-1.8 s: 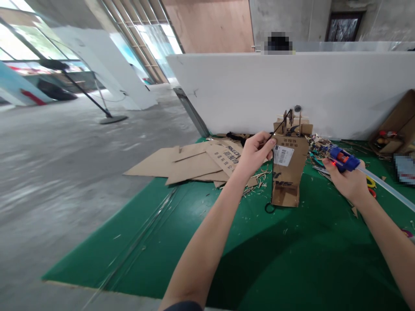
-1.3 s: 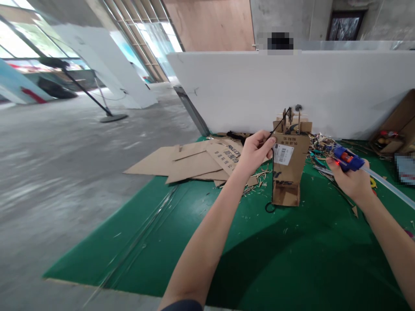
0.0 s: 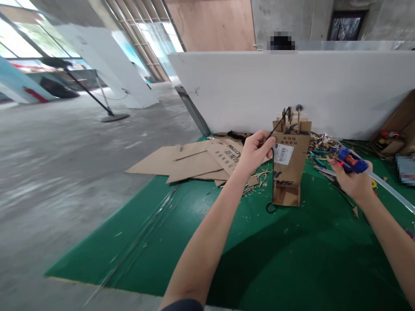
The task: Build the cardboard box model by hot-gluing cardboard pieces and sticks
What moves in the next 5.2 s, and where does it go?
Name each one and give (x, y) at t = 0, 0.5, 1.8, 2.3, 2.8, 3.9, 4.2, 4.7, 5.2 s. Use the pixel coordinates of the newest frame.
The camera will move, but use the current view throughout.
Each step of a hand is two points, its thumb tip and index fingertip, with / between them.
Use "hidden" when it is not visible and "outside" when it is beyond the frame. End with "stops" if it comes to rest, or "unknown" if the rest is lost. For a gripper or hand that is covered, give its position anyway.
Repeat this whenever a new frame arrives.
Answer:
cardboard box model: (289, 161) (286, 160) (294, 160) (295, 159) (295, 159) (291, 156) (292, 152) stops
blue hot glue gun: (351, 161) (329, 155) (324, 169) (330, 173) stops
black cord with end loop: (273, 163) (270, 159) (271, 156) (295, 178) (319, 170) (308, 154) stops
left hand: (277, 138)/(270, 145) (273, 136)/(268, 143) (274, 148)/(270, 152) (297, 209)/(296, 211) (272, 188)/(271, 193) (272, 196)/(277, 185) (277, 194)/(280, 182) (253, 188)/(253, 190) (249, 176)/(248, 169)
right hand: (328, 160)/(335, 163) (325, 165)/(330, 152) (328, 176)/(332, 163) (294, 200)/(291, 193) (318, 184)/(324, 195) (297, 198)/(302, 178) (302, 195)/(299, 180) (304, 191)/(308, 175) (304, 195)/(302, 177)

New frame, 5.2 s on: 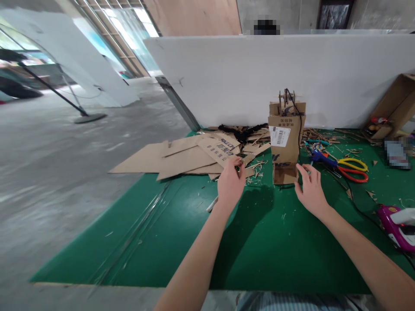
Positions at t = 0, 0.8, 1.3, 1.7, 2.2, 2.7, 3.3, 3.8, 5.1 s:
thin wooden stick: hidden (244, 171) (265, 173) (263, 172) (269, 177) (273, 182) stops
left hand: (243, 166)/(241, 160) (239, 161)/(231, 167) (250, 164)/(248, 171) (256, 176)/(254, 171) (264, 184)/(269, 183) (269, 184)/(272, 187) stops
right hand: (298, 181)/(296, 164) (294, 184)/(292, 169) (293, 185)/(292, 171) (289, 185)/(288, 172) (281, 183)/(280, 178) (282, 184)/(279, 178) (282, 184)/(279, 178) (283, 183)/(278, 177) (284, 185)/(276, 176)

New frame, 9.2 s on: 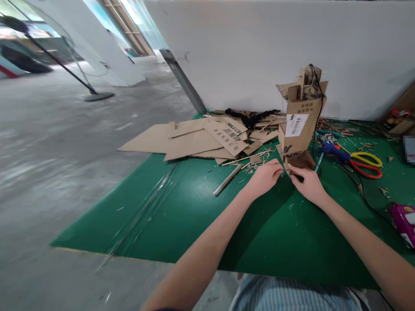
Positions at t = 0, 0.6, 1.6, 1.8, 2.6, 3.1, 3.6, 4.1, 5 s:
left hand: (282, 170)/(285, 175) (277, 173)/(279, 173) (281, 172)/(284, 175) (278, 175)/(280, 174) (280, 172)/(284, 176) (282, 171)/(286, 176) (283, 173)/(287, 175) (277, 169)/(281, 170) (284, 174)/(276, 174)
right hand: (292, 176)/(284, 166) (290, 177)/(284, 166) (290, 178)/(283, 166) (289, 178)/(283, 166) (290, 178)/(283, 166) (291, 177)/(283, 166) (319, 163)/(314, 158) (312, 170)/(305, 164) (303, 172)/(299, 166)

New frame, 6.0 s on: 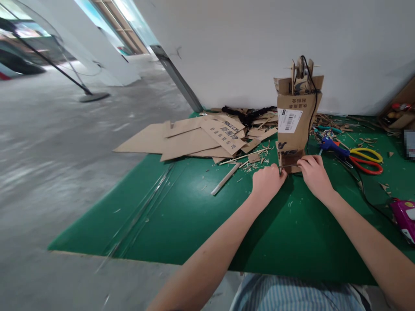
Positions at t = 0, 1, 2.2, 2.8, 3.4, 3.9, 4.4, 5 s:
left hand: (281, 171)/(275, 175) (280, 170)/(274, 173) (296, 164)/(295, 166) (299, 165)/(296, 168) (299, 164)/(296, 166) stops
right hand: (299, 166)/(294, 166) (303, 165)/(298, 164) (306, 170)/(302, 162) stops

